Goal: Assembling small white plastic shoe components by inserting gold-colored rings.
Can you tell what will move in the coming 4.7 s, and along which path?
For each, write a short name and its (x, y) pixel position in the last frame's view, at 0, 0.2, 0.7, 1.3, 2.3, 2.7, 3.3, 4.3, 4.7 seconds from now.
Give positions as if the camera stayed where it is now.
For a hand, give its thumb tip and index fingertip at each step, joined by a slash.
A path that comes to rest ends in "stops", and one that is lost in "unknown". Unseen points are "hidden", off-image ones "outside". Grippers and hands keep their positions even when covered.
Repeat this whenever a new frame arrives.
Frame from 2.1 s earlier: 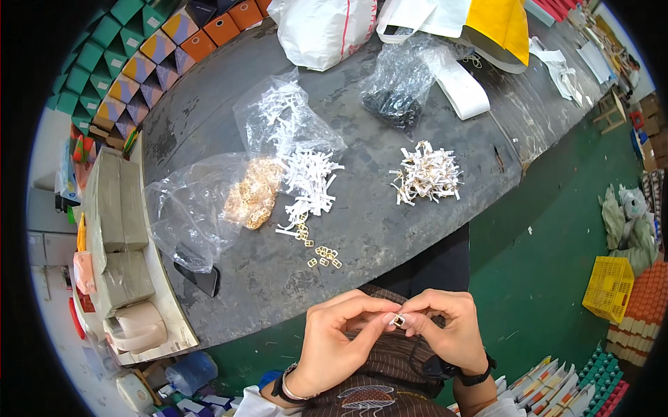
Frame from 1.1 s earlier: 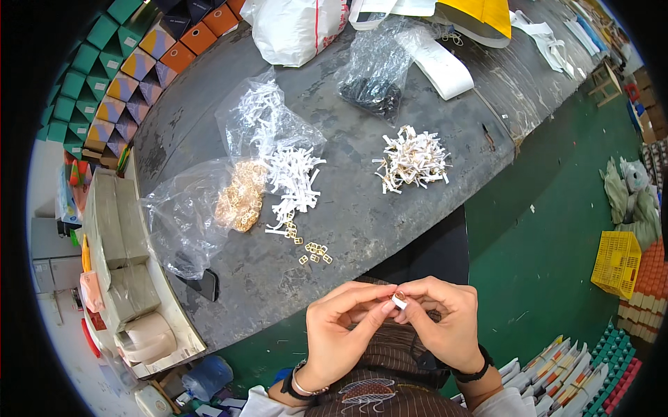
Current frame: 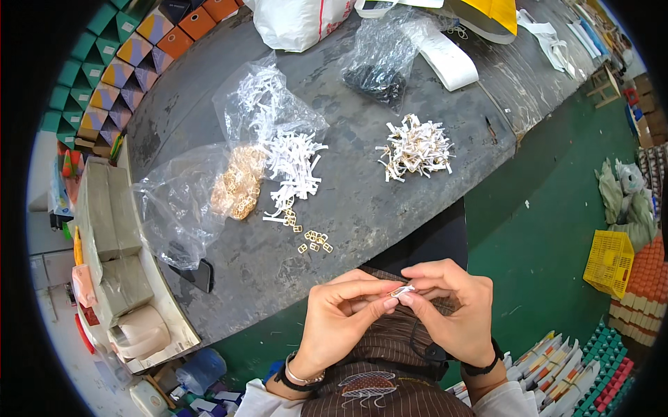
white strip with gold buckle: (401, 291) (399, 289) (399, 288) (396, 289) (396, 295) (396, 299) (397, 307) (398, 297) (392, 301)
left hand: (392, 303)/(398, 282) (390, 301)/(395, 283) (389, 300)/(391, 279) (387, 300)/(388, 279) (386, 302)/(389, 288) (384, 305)/(386, 290) (392, 315)/(395, 292) (393, 300)/(400, 289) (393, 304)/(401, 297)
right hand: (409, 292)/(409, 274) (408, 291)/(414, 271) (407, 288)/(414, 276) (405, 294)/(411, 289) (407, 295)/(405, 279) (409, 298)/(395, 284) (405, 300)/(406, 294) (415, 296)/(409, 287) (404, 302)/(405, 293)

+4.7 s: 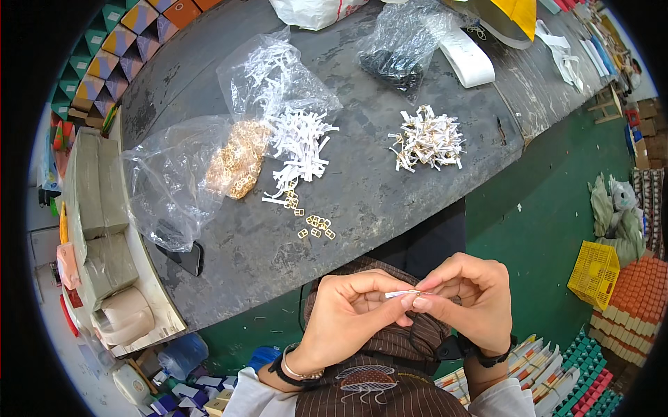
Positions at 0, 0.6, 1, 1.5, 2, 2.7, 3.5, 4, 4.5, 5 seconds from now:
white strip with gold buckle: (407, 294) (407, 293) (398, 288) (397, 292) (403, 286) (413, 300) (416, 309) (417, 275) (423, 284) (430, 290)
left hand: (408, 298)/(415, 290) (404, 300)/(410, 290) (394, 291)/(403, 282) (387, 286)/(389, 287) (399, 288)/(402, 284) (404, 301)/(408, 290) (406, 301)/(411, 293) (405, 286)/(410, 279) (411, 289)/(410, 279) (418, 298)/(419, 289)
right hand: (420, 295)/(421, 287) (416, 292)/(422, 299) (407, 293)/(410, 303) (405, 301)/(421, 312) (412, 288)/(424, 302) (420, 294)/(422, 305) (420, 296)/(425, 307) (421, 299)/(436, 265) (425, 298)/(430, 286) (434, 292)/(453, 260)

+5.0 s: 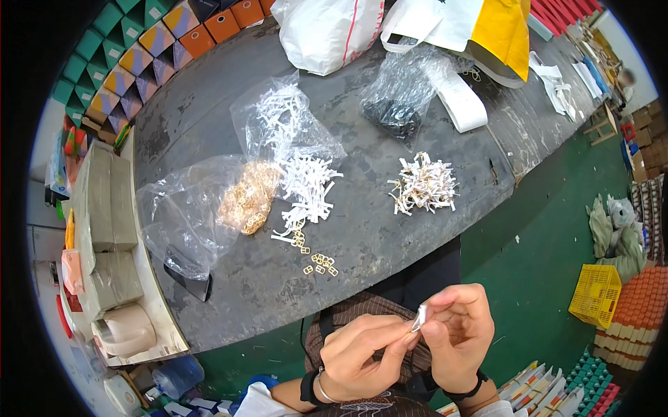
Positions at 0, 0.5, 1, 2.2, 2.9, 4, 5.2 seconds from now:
white strip with gold buckle: (419, 319) (417, 321) (414, 321) (421, 300) (419, 306) (438, 191) hidden
left hand: (409, 327)/(409, 319) (406, 326)/(403, 322) (403, 329)/(402, 326) (413, 315)/(418, 301) (414, 319)/(414, 312) (327, 272)/(320, 266) (336, 266)/(331, 260)
right hand: (422, 321)/(438, 294) (424, 318)/(417, 302) (422, 311)/(416, 309) (419, 300)/(419, 301) (421, 303)/(422, 304) (438, 195)/(439, 196) (335, 221)/(340, 219)

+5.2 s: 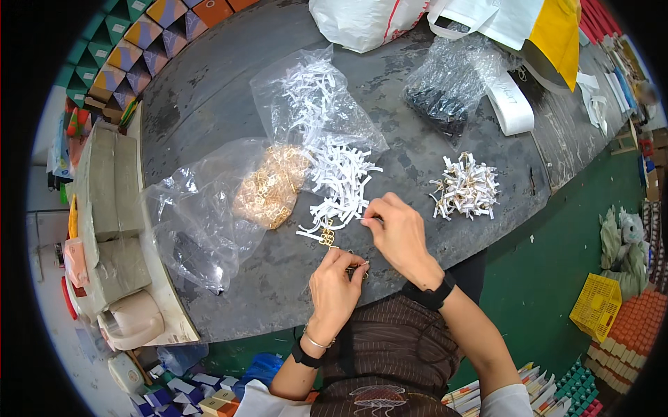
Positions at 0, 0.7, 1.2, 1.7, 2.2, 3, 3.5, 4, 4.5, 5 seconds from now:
small gold buckle: (352, 270) (417, 319) (428, 331) (423, 349) (429, 357) (436, 340) (430, 341) stops
small white strip: (361, 218) (440, 326) (436, 330) (437, 339) (434, 356) (436, 341) (435, 340) (426, 342) (433, 338) (432, 341)
left hand: (363, 266)/(359, 260) (405, 319)/(413, 316) (420, 336)/(425, 318) (421, 355)/(429, 336) (427, 363)/(438, 347) (422, 337)/(432, 326) (420, 341)/(422, 332) (420, 349)/(424, 328) (416, 339)/(422, 321) (418, 342)/(426, 329)
right hand: (367, 218)/(372, 217) (439, 324)/(434, 314) (440, 336)/(433, 328) (439, 346)/(430, 339) (438, 355)/(427, 347) (442, 346)/(443, 324) (430, 346)/(437, 331) (439, 342)/(439, 338) (440, 340)/(453, 322) (441, 348)/(455, 329)

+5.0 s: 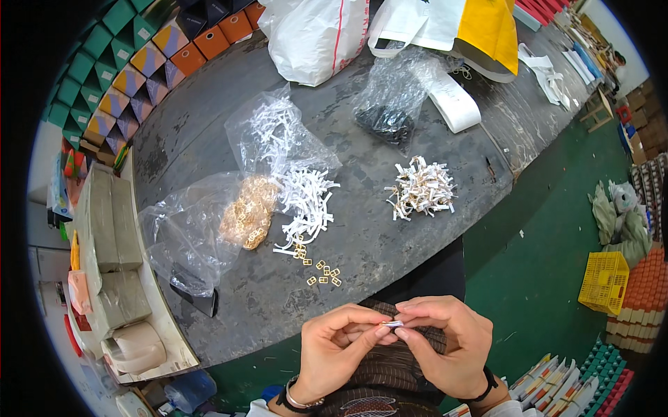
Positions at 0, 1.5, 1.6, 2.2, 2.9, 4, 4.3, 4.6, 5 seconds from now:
small gold buckle: (386, 325) (392, 332) (392, 333) (393, 331) (393, 330) (389, 322) (390, 313) (395, 318) (400, 324)
small white strip: (394, 324) (396, 336) (396, 336) (386, 336) (376, 335) (378, 324) (378, 316) (383, 320) (387, 325)
left hand: (383, 328)/(388, 315) (381, 339)/(388, 322) (381, 338)/(388, 321) (389, 333)/(392, 318) (386, 333)/(391, 321) (382, 325)/(387, 313) (381, 318)/(385, 309) (350, 311)/(352, 307) (363, 309)/(367, 310)
right hand: (402, 330)/(408, 307) (404, 332)/(402, 319) (403, 333)/(402, 320) (403, 324)/(403, 319) (403, 322)/(404, 317) (395, 322)/(397, 326) (399, 313)/(397, 317) (373, 315)/(375, 317) (385, 308)/(388, 315)

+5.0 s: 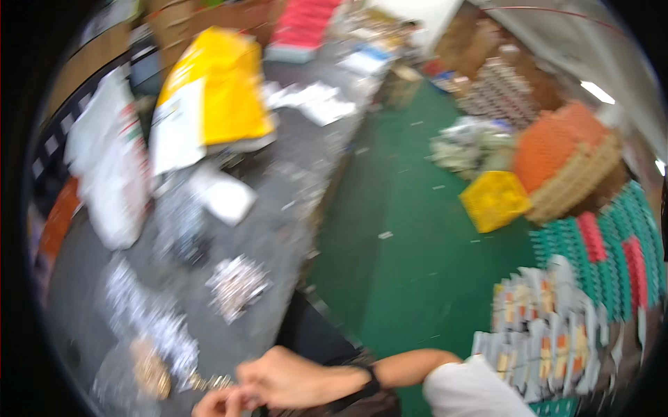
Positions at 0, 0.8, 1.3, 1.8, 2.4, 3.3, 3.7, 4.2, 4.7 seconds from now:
small gold buckle: (265, 388) (275, 394) (275, 388) (281, 393) (281, 398) hidden hidden hidden hidden
small white strip: (259, 393) (266, 397) (271, 397) (282, 392) (283, 397) hidden hidden hidden hidden
left hand: (240, 390)/(245, 390) (257, 397)/(262, 397) (271, 397)/(268, 393) (277, 405)/(273, 396) (277, 410)/(274, 399) (265, 388)/(263, 387) (268, 389)/(268, 390) (268, 382)/(268, 388) (271, 371)/(272, 377)
right hand: (246, 383)/(255, 386) (279, 397)/(291, 396) (278, 390)/(287, 391) (282, 390)/(289, 395) (282, 395)/(290, 399) (275, 398)/(287, 401) (278, 397)/(288, 400) (271, 390)/(284, 392) (285, 376)/(288, 373)

